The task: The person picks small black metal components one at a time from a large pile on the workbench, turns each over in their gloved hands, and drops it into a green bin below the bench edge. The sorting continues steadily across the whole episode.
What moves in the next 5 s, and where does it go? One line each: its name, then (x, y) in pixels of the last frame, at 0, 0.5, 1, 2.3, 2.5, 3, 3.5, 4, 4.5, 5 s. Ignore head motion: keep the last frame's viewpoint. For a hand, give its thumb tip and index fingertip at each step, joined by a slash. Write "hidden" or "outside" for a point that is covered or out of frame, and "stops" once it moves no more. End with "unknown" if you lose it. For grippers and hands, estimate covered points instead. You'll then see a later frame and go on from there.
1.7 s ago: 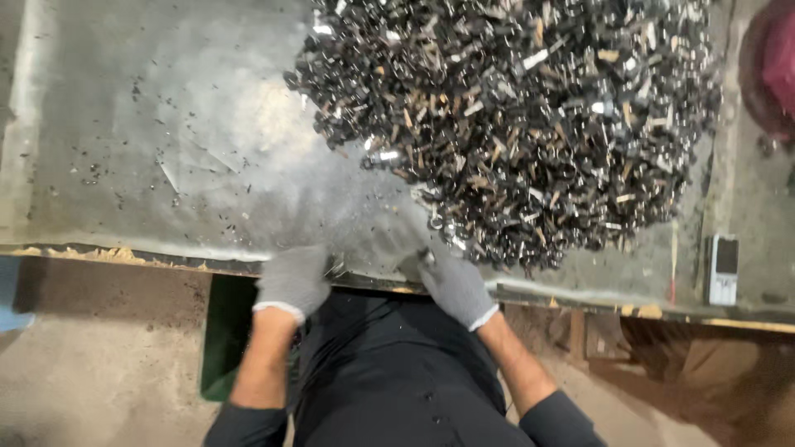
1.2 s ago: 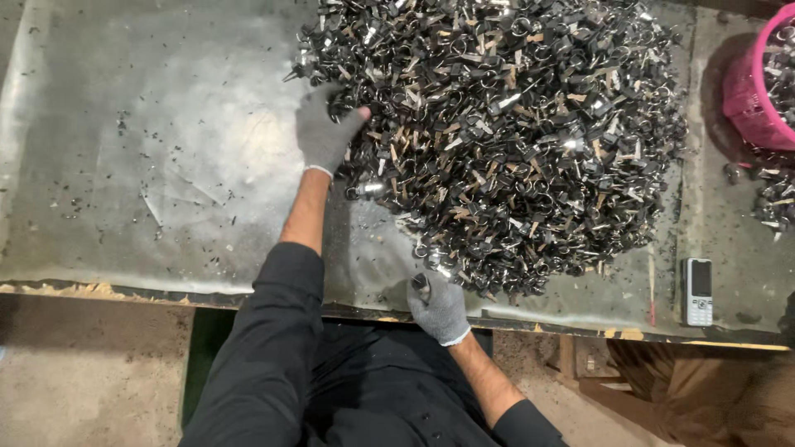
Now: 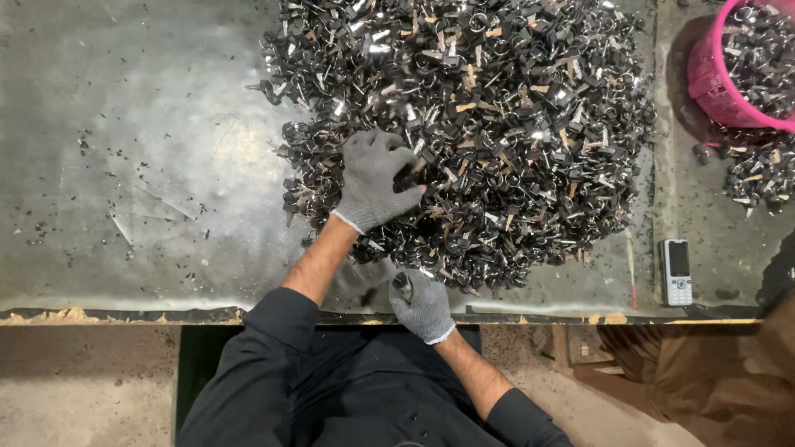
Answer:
pile of black-headed keys: (466, 130) (454, 171) (455, 210) (436, 206) stops
small metal lock cylinder: (402, 287) (402, 315) (398, 329) (361, 339) (364, 328) (366, 330) (348, 322) (354, 305) (342, 310) (341, 313)
black-headed key set: hidden hidden hidden hidden (349, 329) (352, 330) (338, 319) (334, 313) (335, 313) (326, 314)
left hand: (431, 180)/(420, 153) (470, 207)/(475, 176) (408, 266)/(403, 234) (341, 339)/(349, 335) (344, 339)/(346, 330) (344, 331)/(350, 318) (338, 315)/(339, 301) (333, 308)/(329, 302) (336, 311)/(331, 304) (328, 317)/(327, 297)
right hand: (383, 279)/(392, 263) (381, 304)/(393, 287) (377, 319)/(388, 309) (348, 348)/(338, 311) (342, 338)/(348, 313) (347, 336)/(358, 324) (338, 327)/(351, 314) (339, 318)/(350, 303) (344, 312)/(351, 302) (329, 329)/(340, 306)

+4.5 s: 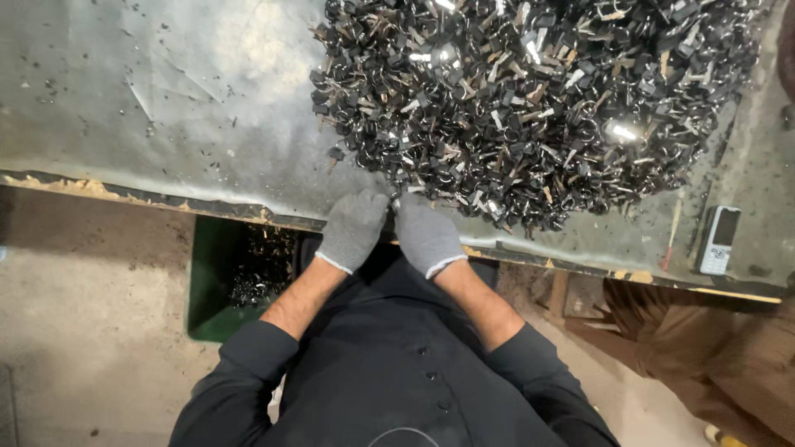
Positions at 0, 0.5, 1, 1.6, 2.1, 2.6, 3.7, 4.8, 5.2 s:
small metal lock cylinder: (397, 205) (395, 209) (392, 214) (390, 225) (401, 211) (397, 203) (399, 210) (394, 221) (386, 218)
left hand: (394, 202)/(392, 194) (386, 208)/(389, 184) (387, 211)/(377, 214) (394, 200)/(382, 188) (390, 208)/(389, 192) (387, 200)/(386, 186) (396, 208)/(391, 197) (377, 211)/(372, 207) (377, 208)/(391, 197)
right hand: (400, 207)/(408, 198) (381, 222)/(394, 202) (402, 214)/(402, 198) (399, 232)/(396, 200) (388, 217)/(397, 190) (391, 214)/(403, 184) (400, 214)/(411, 184) (398, 224)/(404, 220) (382, 214)/(390, 203)

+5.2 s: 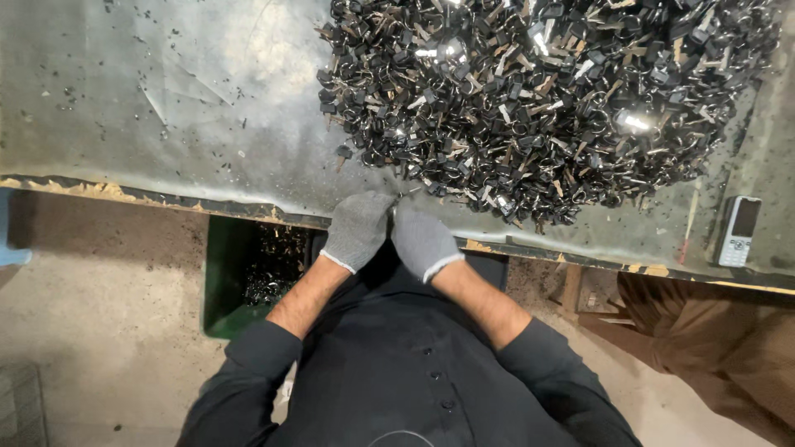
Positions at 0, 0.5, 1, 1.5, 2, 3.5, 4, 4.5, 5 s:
small metal lock cylinder: (396, 212) (403, 211) (405, 211) (408, 210) (404, 207) (398, 218) (408, 217) (425, 217) (412, 217)
black-headed key set: hidden hidden (409, 202) (396, 204) (399, 196) (392, 215) (394, 219) hidden hidden
left hand: (388, 202)/(401, 191) (374, 216)/(373, 211) (418, 207)/(405, 198) (404, 206)/(397, 198) (397, 201)/(394, 200) (392, 220)/(384, 221) (406, 245)/(393, 236) (414, 210)/(411, 201) (399, 212)/(406, 202)
right hand: (392, 208)/(401, 198) (392, 223)/(410, 199) (406, 235)/(404, 201) (403, 221)/(408, 183) (406, 211)/(411, 181) (410, 219)/(414, 198) (405, 228)/(407, 183) (418, 232)/(423, 228) (411, 231)/(414, 183)

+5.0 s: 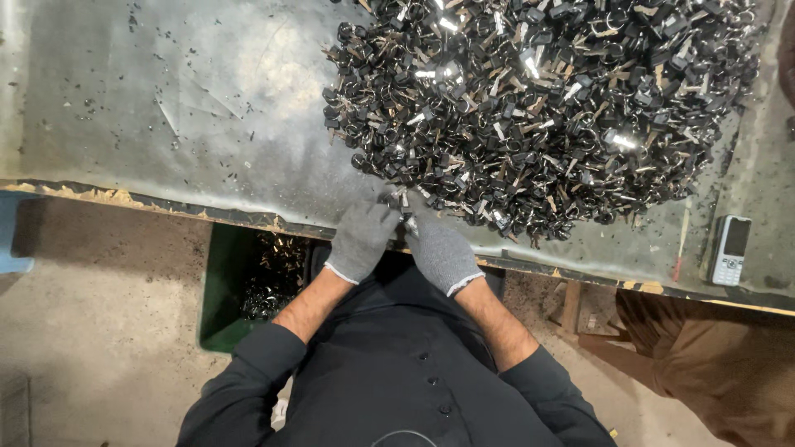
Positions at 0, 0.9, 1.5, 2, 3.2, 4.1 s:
small metal lock cylinder: (410, 223) (401, 214) (397, 207) (394, 209) (390, 217) (388, 213)
black-headed key set: (401, 214) (389, 205) (386, 200) (390, 201) (391, 207) (390, 199)
left hand: (397, 217)/(404, 208) (386, 210)/(386, 200) (390, 201)/(389, 188) (389, 207)/(394, 194) (384, 208)/(394, 197) (379, 207)/(391, 189)
right hand: (409, 237)/(413, 190) (396, 222)/(402, 179) (392, 215)/(406, 179) (396, 216)/(400, 180) (398, 224)/(398, 210) (391, 216)/(400, 213)

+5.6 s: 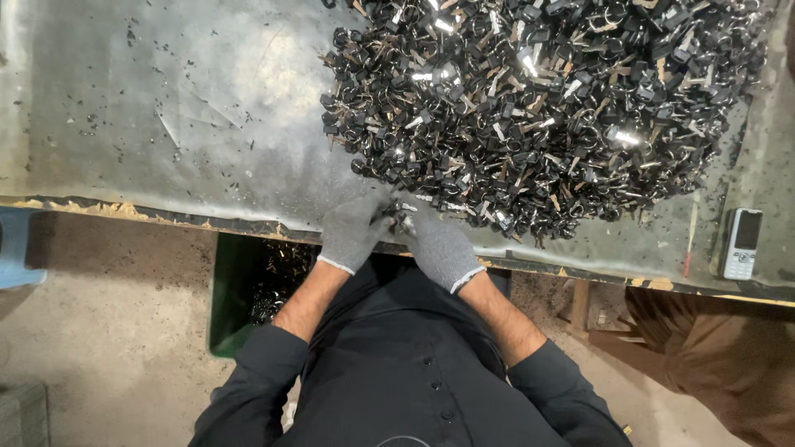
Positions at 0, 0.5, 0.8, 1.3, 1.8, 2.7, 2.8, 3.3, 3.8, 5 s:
small metal lock cylinder: (406, 222) (406, 212) (399, 216) (394, 215) (399, 223) (394, 242) (386, 250) (414, 243) (409, 222) (401, 224)
black-headed key set: hidden hidden hidden hidden hidden hidden (394, 223) (422, 217) (393, 211) (399, 215)
left hand: (395, 216)/(393, 184) (393, 212)/(389, 203) (393, 212)/(391, 208) (384, 217)/(390, 194) (386, 219)/(378, 218) (374, 218)/(388, 195) (393, 222)/(405, 196) (424, 224)/(433, 205) (390, 218)/(389, 206) (394, 221)/(395, 211)
right hand: (401, 237)/(405, 189) (396, 223)/(395, 187) (400, 226)/(404, 187) (401, 230)/(393, 202) (408, 232)/(401, 183) (387, 250)/(388, 191) (382, 260)/(392, 241) (414, 254)/(415, 230) (399, 232)/(419, 222) (411, 231)/(415, 216)

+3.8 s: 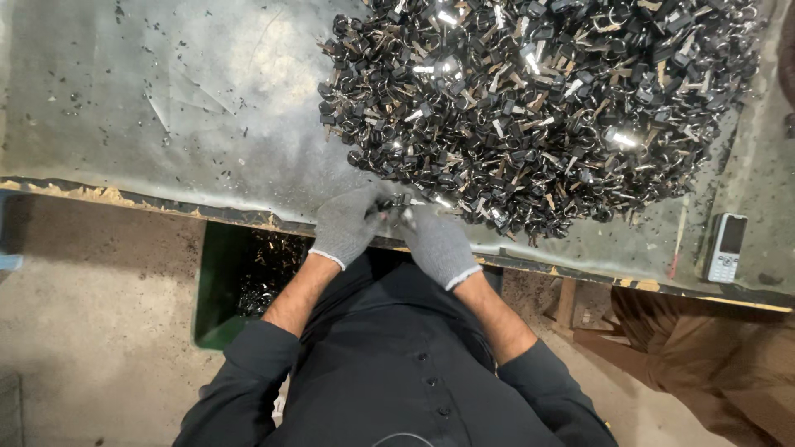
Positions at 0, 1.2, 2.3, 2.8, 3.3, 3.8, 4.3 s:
small metal lock cylinder: (406, 216) (397, 217) (404, 209) (393, 209) stops
right hand: (396, 225)/(416, 216) (408, 225)/(411, 210) (393, 223)/(405, 206) (399, 222)/(399, 207) (388, 221)/(400, 201) (390, 224)/(398, 220) (399, 214)/(408, 204)

